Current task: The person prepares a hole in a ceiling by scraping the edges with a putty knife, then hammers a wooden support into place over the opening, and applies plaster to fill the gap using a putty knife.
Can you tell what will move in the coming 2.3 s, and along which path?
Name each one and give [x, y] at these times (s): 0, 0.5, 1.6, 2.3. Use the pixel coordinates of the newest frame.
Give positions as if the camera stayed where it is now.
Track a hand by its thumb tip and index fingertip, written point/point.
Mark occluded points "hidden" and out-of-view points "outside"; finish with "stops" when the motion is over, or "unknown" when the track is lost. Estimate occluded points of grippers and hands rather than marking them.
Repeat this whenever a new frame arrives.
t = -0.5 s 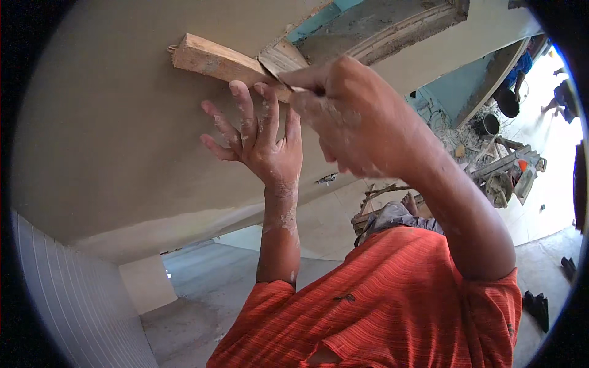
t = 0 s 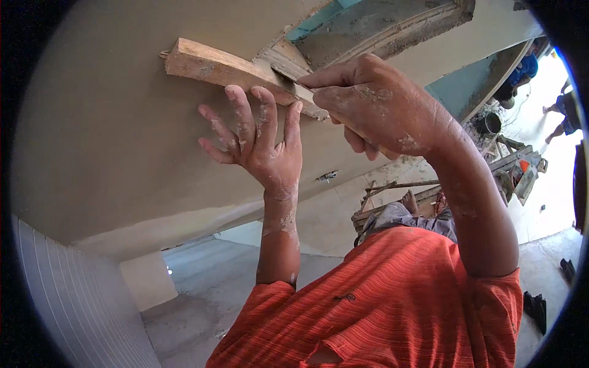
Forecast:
metal putty knife: [294, 81] [291, 95] [304, 84] [325, 87]
right hand: [320, 106]/[310, 91] [307, 136]/[306, 106] [356, 90]/[324, 78] [347, 111]/[327, 84]

